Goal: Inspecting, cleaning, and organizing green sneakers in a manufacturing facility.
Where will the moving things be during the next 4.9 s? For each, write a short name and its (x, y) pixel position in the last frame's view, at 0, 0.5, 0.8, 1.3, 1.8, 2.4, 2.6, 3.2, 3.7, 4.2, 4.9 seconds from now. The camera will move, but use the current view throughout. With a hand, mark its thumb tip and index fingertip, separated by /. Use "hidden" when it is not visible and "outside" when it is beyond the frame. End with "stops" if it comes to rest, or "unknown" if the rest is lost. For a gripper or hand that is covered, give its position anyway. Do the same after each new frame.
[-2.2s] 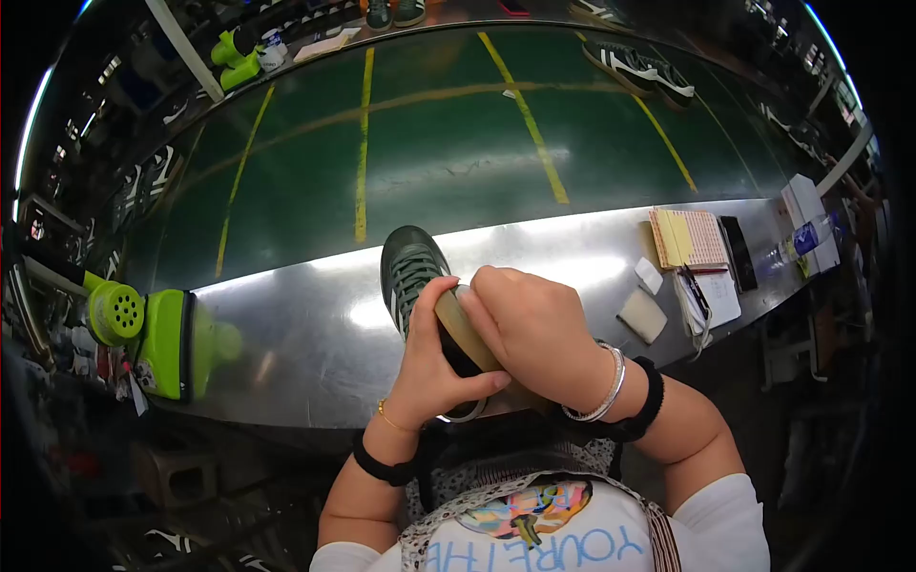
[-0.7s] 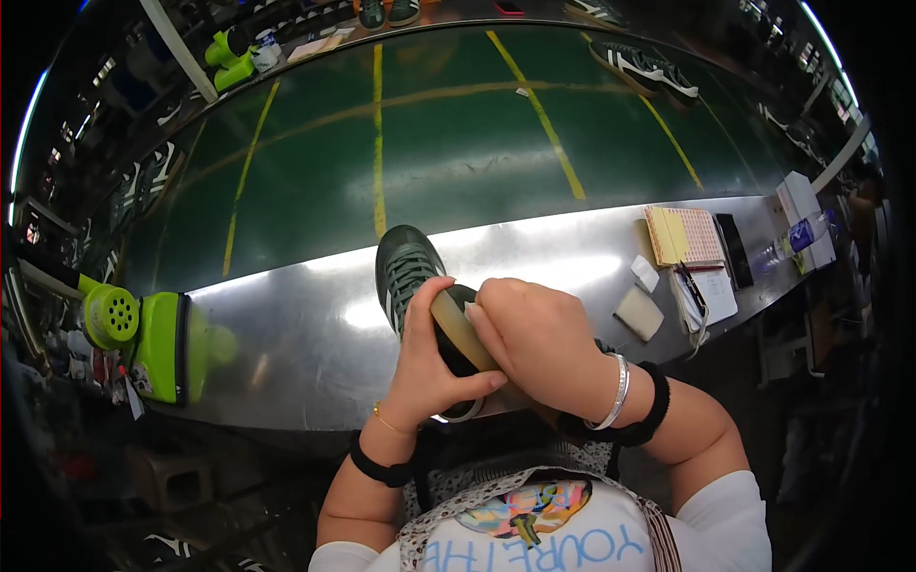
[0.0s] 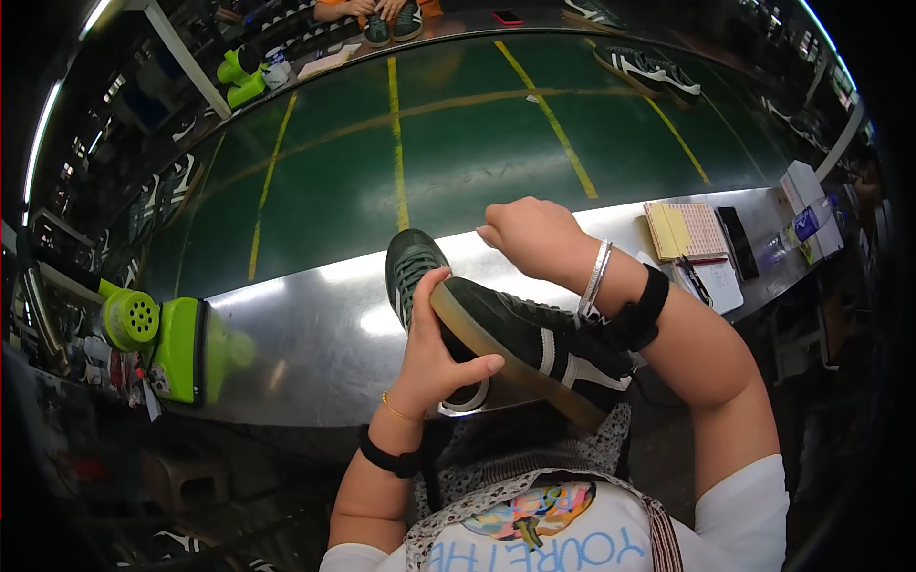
green sneaker with white stripes (first pair, right shoe): (532, 347) (531, 358) (525, 359) (523, 359) (530, 360) (522, 376) (524, 381) (539, 392) (557, 343) (531, 309) (519, 334)
green sneaker with white stripes (first pair, left shoe): (418, 293) (418, 293) (418, 293) (418, 293) (418, 293) (418, 293) (418, 293) (418, 293) (418, 293) (431, 316) (426, 349)
left hand: (500, 363)/(443, 273) (489, 380)/(449, 276) (484, 388)/(452, 281) (474, 352)/(443, 268) (467, 358)/(452, 280) (439, 364)/(427, 298) (432, 362)/(427, 305) (455, 356)/(459, 334) (427, 345)/(403, 296) (434, 384)/(444, 345) (380, 372)/(386, 355)
right hand: (483, 230)/(504, 238) (615, 272)/(611, 272) (617, 346)/(593, 304) (561, 368)/(539, 342) (577, 388)/(563, 346) (574, 410)/(566, 367) (575, 409)/(569, 371) (578, 412)/(566, 372) (602, 380)/(595, 337) (520, 412)/(510, 356) (574, 341)/(573, 311)

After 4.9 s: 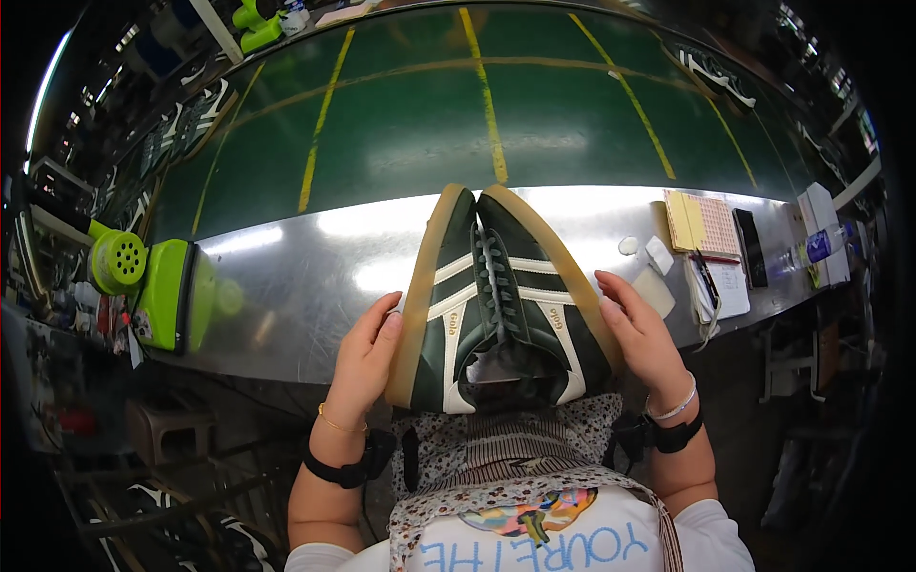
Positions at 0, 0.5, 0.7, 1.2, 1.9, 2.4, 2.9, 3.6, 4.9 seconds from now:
green sneaker with white stripes (first pair, right shoe): (547, 293) (536, 294) (536, 300) (548, 280) (537, 267) (528, 268) (527, 252) (544, 291) (463, 342)
green sneaker with white stripes (first pair, left shoe): (447, 297) (434, 303) (433, 308) (420, 295) (441, 279) (433, 280) (424, 262) (419, 298) (403, 289)
beige rubber cleaning block: (654, 293) (654, 293) (654, 293) (654, 293) (654, 293) (654, 293) (654, 293) (654, 293) (610, 306)
left hand: (397, 316)/(401, 300) (397, 308)/(415, 296) (398, 309)/(414, 297) (368, 297)/(410, 288) (405, 279)/(447, 263) (390, 278)/(434, 263) (377, 290)/(435, 274) (370, 314)/(438, 301) (367, 261)/(388, 202)
right hand: (603, 305)/(600, 279) (594, 295)/(574, 279) (592, 295)/(572, 278) (600, 272)/(563, 268) (575, 258)/(517, 251) (567, 258)/(511, 255) (585, 276)/(517, 272) (567, 311)/(509, 318) (602, 323)/(622, 303)

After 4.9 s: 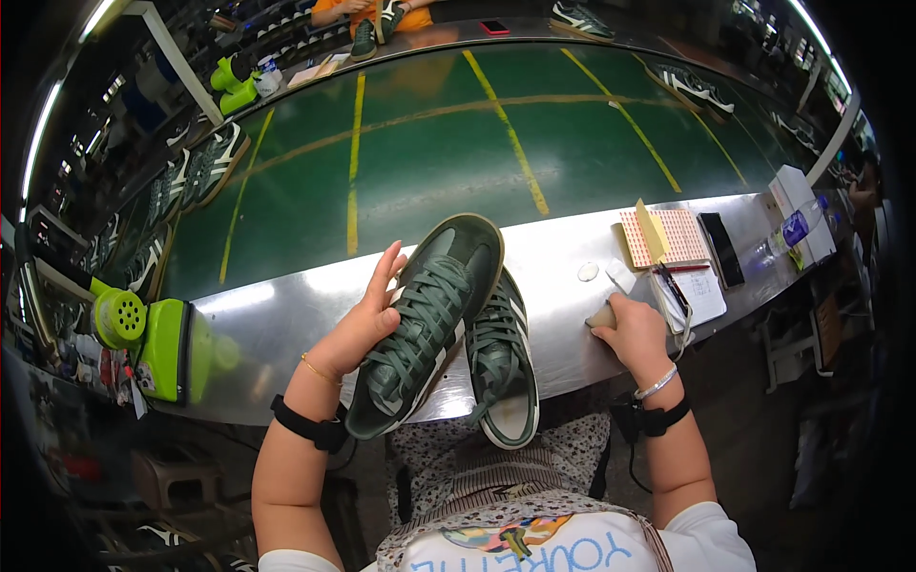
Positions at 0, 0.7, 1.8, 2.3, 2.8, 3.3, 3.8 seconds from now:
green sneaker with white stripes (first pair, left shoe): (426, 322) (429, 326) (416, 326) (416, 325) (416, 324) (411, 318) (401, 315)
beige rubber cleaning block: (603, 317) (506, 275) (493, 273) (463, 262) (459, 265) (485, 310) (470, 274)
left hand: (393, 302)/(398, 248) (435, 357)/(409, 257) (415, 356)/(395, 257) unknown
right hand: (598, 333)/(614, 313) (498, 261)/(524, 256) (482, 263)/(508, 259) (487, 262)/(487, 261) (484, 266)/(481, 266) (473, 310)/(497, 296) (454, 269)/(486, 261)

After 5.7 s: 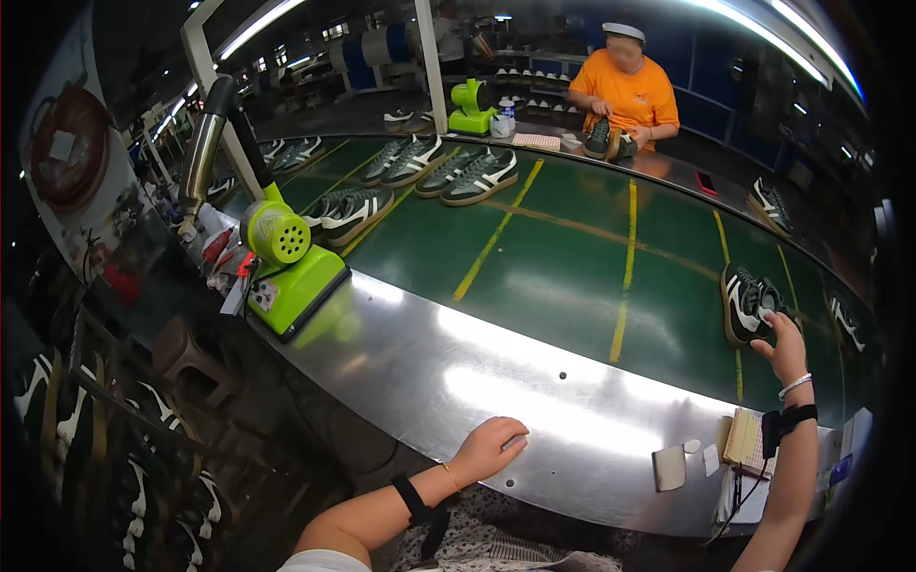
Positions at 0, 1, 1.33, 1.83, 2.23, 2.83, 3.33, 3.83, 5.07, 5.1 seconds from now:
green sneaker with white stripes (second pair, left shoe): (323, 212) (338, 201) (334, 207) (375, 221) (474, 319) (550, 417) (529, 415) (514, 412) (498, 406) (498, 406)
green sneaker with white stripes (second pair, right shoe): (353, 217) (366, 206) (360, 217) (400, 213) (528, 324) (612, 462) (606, 462) (577, 448) (565, 440) (565, 440)
left hand: (523, 444)/(525, 431) (369, 222)/(362, 217) (339, 252)/(315, 230) (402, 228)/(384, 230) (491, 343)/(466, 339) (501, 416)/(510, 386) (493, 435)/(510, 419) (483, 439)/(501, 424) (467, 440)/(487, 427) (467, 440)/(487, 427)
right hand: (754, 347)/(765, 318) (613, 467)/(624, 426) (607, 467)/(612, 428) (579, 462)/(595, 432) (562, 454)/(572, 435) (586, 486)/(620, 465) (583, 498)/(594, 472) (578, 476)/(563, 460) (558, 473)/(549, 456) (558, 473)/(549, 457)

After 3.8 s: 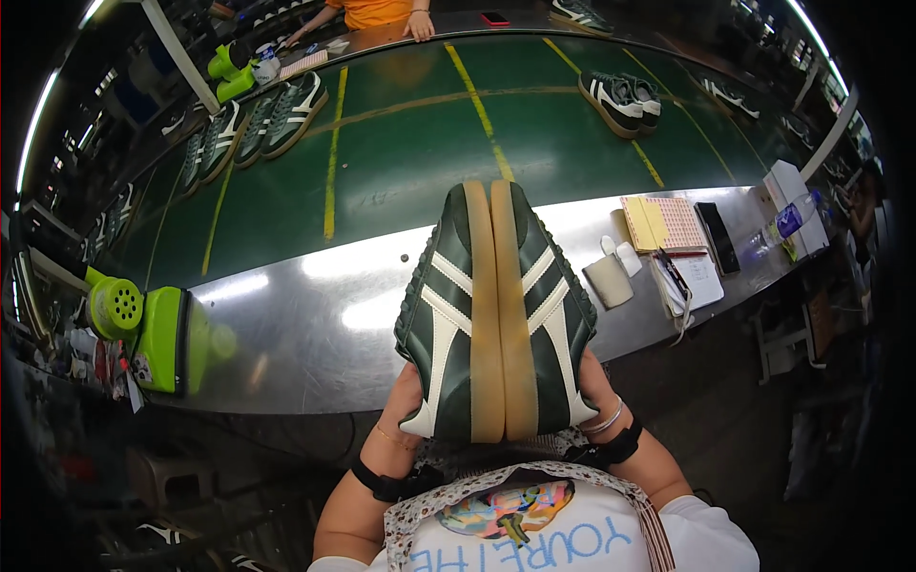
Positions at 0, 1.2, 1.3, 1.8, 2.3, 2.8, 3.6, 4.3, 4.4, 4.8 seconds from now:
green sneaker with white stripes (second pair, left shoe): (449, 315) (429, 319) (429, 319) (405, 302) (387, 293) (375, 293) (364, 305) (329, 320) (328, 320) (285, 341)
green sneaker with white stripes (second pair, right shoe): (544, 312) (523, 311) (523, 311) (507, 298) (490, 287) (476, 284) (456, 288) (439, 309) (438, 309) (385, 306)
left hand: (438, 361)/(445, 334) (425, 373)/(434, 347) (424, 373)/(434, 347) (404, 392)/(380, 325) (398, 396)/(360, 336) (382, 393)/(365, 344) (370, 400)/(345, 351) (356, 386)/(298, 372) (355, 385)/(297, 372) (247, 379)/(248, 299)
right hand: (557, 337)/(531, 331) (535, 346)/(515, 335) (536, 346)/(515, 336) (529, 369)/(532, 309) (506, 381)/(535, 310) (511, 382)/(513, 322) (500, 381)/(492, 329) (466, 389)/(483, 376) (464, 389)/(480, 376) (434, 393)/(441, 345)

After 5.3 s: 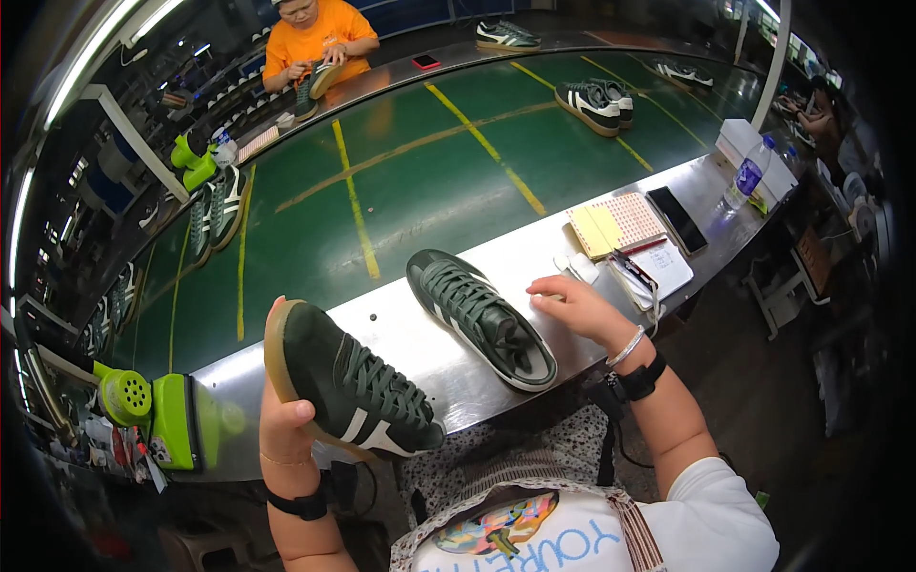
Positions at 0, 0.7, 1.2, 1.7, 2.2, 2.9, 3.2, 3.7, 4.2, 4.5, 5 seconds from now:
green sneaker with white stripes (second pair, left shoe): (351, 383) (430, 444) (418, 447) (404, 439) (409, 442) (414, 438) (404, 437) (362, 423) (392, 373) (387, 375) (374, 379)
green sneaker with white stripes (second pair, right shoe): (481, 319) (481, 319) (481, 319) (481, 319) (481, 319) (481, 319) (481, 319) (481, 319) (481, 319) (481, 319) (459, 336)
small white eraser pad: (582, 269) (474, 390) (402, 404) (418, 438) (389, 388) (387, 370) (401, 414) (567, 264) (595, 291) (579, 299) (579, 299)
left hand: (313, 409)/(292, 304) (450, 473)/(370, 403) (458, 464)/(372, 410) (451, 456)/(369, 405) (449, 457)/(371, 404) (445, 460)/(370, 403) (446, 457)/(367, 399) (303, 360)/(317, 339) (335, 328)/(359, 336) (350, 402)/(362, 387) (332, 413)/(350, 389)
right hand: (539, 298)/(537, 285) (482, 389)/(473, 356) (397, 412)/(405, 382) (407, 428)/(411, 399) (388, 399)/(394, 371) (381, 371)/(391, 345) (393, 405)/(401, 380) (563, 238)/(559, 235) (594, 289)/(599, 259) (529, 391)/(531, 310) (508, 429)/(496, 421)

